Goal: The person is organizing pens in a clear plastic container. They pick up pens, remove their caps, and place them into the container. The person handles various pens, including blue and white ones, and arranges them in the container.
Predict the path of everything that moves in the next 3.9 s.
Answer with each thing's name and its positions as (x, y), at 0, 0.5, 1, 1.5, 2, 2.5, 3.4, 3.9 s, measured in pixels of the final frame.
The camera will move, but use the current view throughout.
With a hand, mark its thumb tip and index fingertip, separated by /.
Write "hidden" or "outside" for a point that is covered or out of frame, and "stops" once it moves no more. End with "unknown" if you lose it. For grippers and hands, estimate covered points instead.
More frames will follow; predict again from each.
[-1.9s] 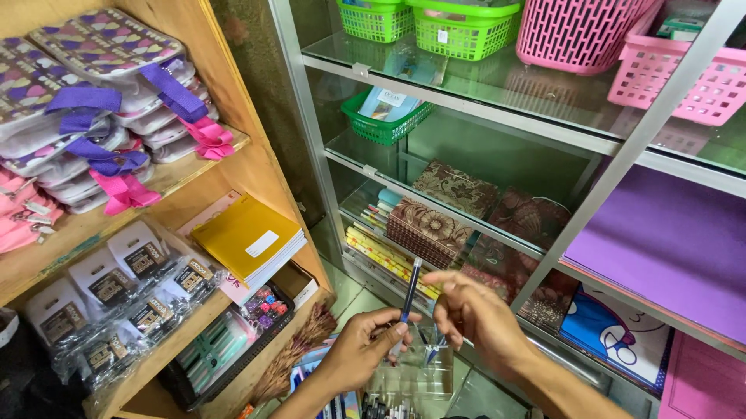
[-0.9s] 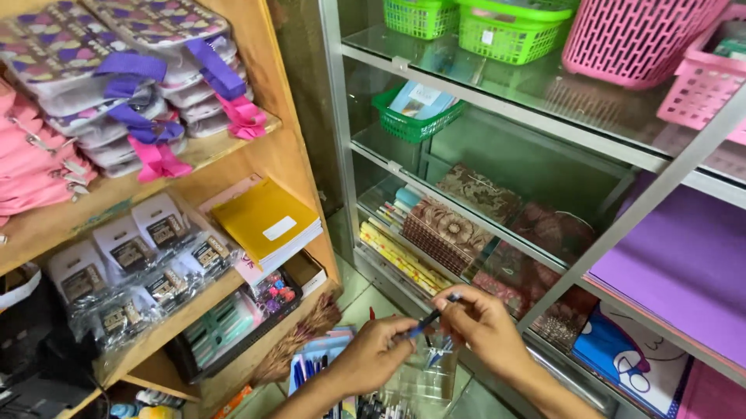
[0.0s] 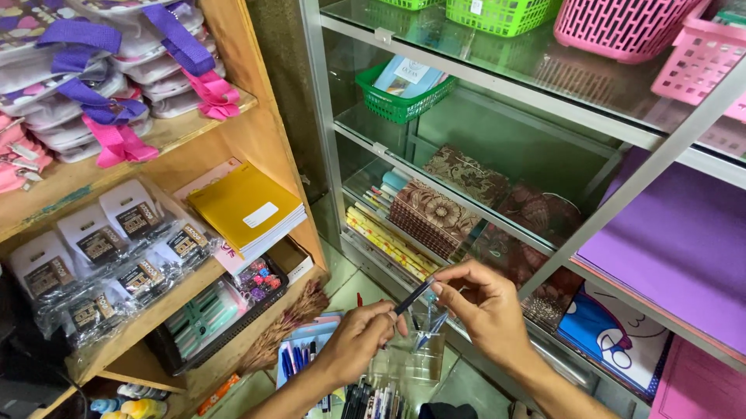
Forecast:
blue and black pen with white end: (407, 303) (397, 296) (411, 312) (415, 310) (388, 339) (395, 312) (438, 316) (371, 299)
left hand: (391, 315)/(399, 336) (383, 302)/(394, 327) (408, 321)/(406, 334) (372, 312)/(398, 279) (362, 304)/(381, 269) (388, 304)/(389, 298) (448, 323)/(445, 311) (371, 289)/(383, 280)
right hand: (437, 290)/(434, 282) (430, 304)/(428, 266) (437, 307)/(433, 304) (438, 310)/(429, 307) (406, 341)/(413, 376) (417, 340)/(417, 322) (449, 312)/(450, 312) (423, 295)/(426, 268)

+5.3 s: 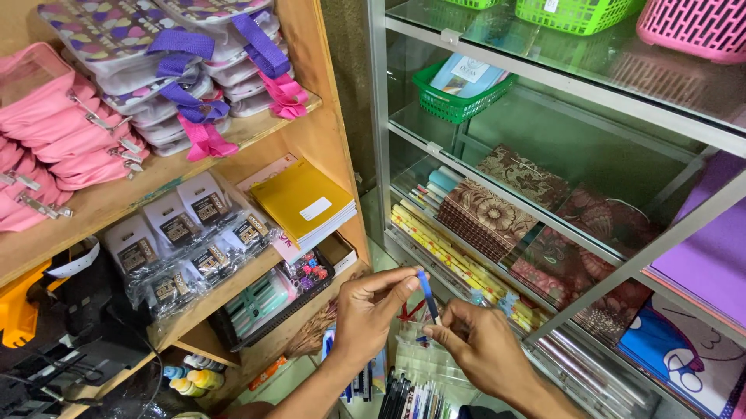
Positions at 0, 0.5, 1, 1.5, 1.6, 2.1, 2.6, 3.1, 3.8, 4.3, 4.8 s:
blue and black pen with white end: (430, 301) (426, 298) (432, 307) (435, 303) (436, 302) (422, 293) (424, 296) (421, 295) (415, 291) (418, 270) (425, 277)
left hand: (412, 285)/(416, 271) (415, 279)/(418, 262) (422, 288)/(425, 272) (421, 286)/(429, 270) (427, 289)/(434, 269) (412, 277)/(422, 258) (412, 278)/(414, 262) (410, 277)/(413, 262) (402, 269)/(404, 255) (417, 280)/(419, 266) (422, 286)/(423, 270)
right hand: (427, 329)/(446, 335) (423, 333)/(435, 333) (419, 342)/(452, 345) (425, 329)/(446, 338) (425, 328)/(444, 336) (420, 330)/(428, 333) (418, 337)/(430, 345) (422, 333)/(436, 342) (418, 341)/(436, 348) (429, 327)/(449, 342) (436, 317)/(438, 307)

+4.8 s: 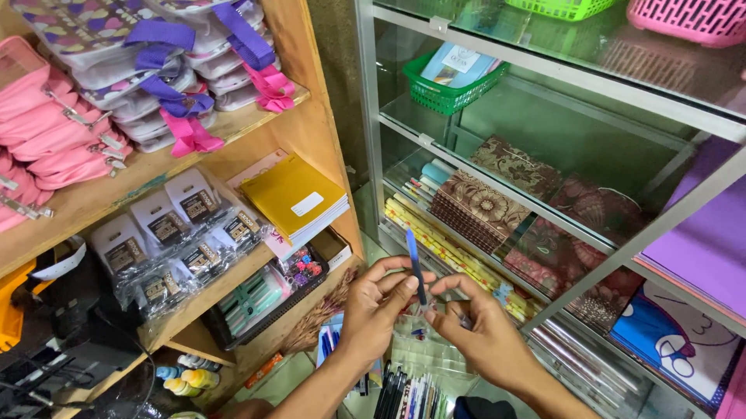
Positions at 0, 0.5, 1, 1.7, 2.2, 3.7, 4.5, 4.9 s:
blue and black pen with white end: (417, 271) (439, 280) (441, 287) (415, 272) (432, 292) (421, 300) (423, 312) (423, 306)
translucent pen cap: hidden hidden hidden hidden (484, 282) (457, 284) (455, 301) (452, 297)
left hand: (414, 281)/(416, 264) (437, 305)/(438, 282) (434, 306)/(437, 283) (419, 282)/(422, 263) (436, 304)/(435, 285) (426, 305)/(426, 296) (420, 321)/(428, 303) (431, 312)/(422, 317)
right hand: (430, 311)/(431, 302) (455, 291)/(458, 283) (468, 276)/(465, 252) (447, 291)/(447, 291) (488, 266)/(471, 253) (457, 290)/(450, 278) (455, 307)/(443, 298) (451, 307)/(439, 295)

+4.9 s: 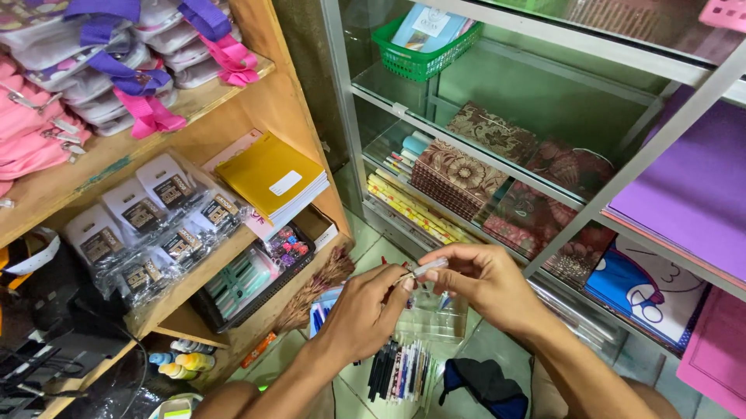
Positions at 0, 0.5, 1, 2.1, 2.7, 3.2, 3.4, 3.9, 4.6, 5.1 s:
blue and black pen with white end: (402, 277) (408, 274) (357, 241) (368, 245) (367, 246) stops
translucent pen cap: (431, 267) (440, 257) (447, 262) (419, 270) (417, 275) (414, 272) (415, 273) (412, 272) (414, 272) (449, 244)
left hand: (409, 282)/(403, 288) (415, 272)/(411, 294) (338, 222)/(345, 214) (342, 226)/(348, 224) (340, 226)/(346, 220) (336, 226)/(342, 218) (336, 226)/(343, 220) stops
right hand: (430, 277)/(418, 266) (441, 264)/(432, 253) (446, 268)/(441, 256) (425, 271)/(418, 272) (421, 277)/(416, 277) (423, 275)/(418, 275) (424, 274)/(416, 274) (419, 274)/(413, 275) (426, 273)/(417, 274) (452, 253)/(445, 224)

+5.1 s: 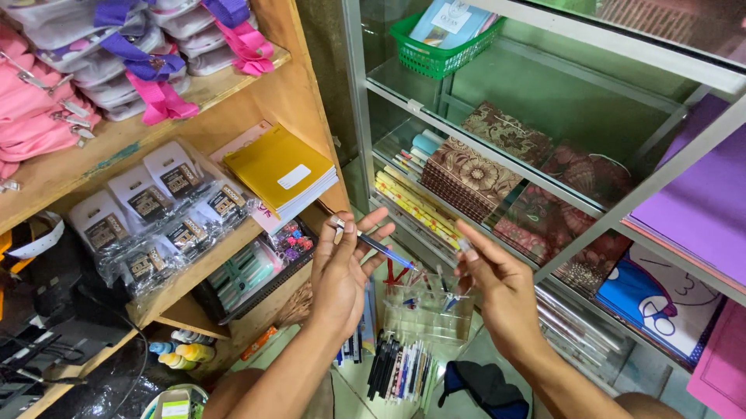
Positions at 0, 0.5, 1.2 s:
blue and black pen with white end: (374, 244) (388, 246) (404, 245)
translucent pen cap: (464, 246) (444, 268) (444, 269)
left hand: (347, 223)/(354, 221) (358, 229)/(365, 227) (385, 229)/(390, 229)
right hand: (466, 255)/(460, 225) (446, 264)/(455, 259) (442, 268)/(443, 267)

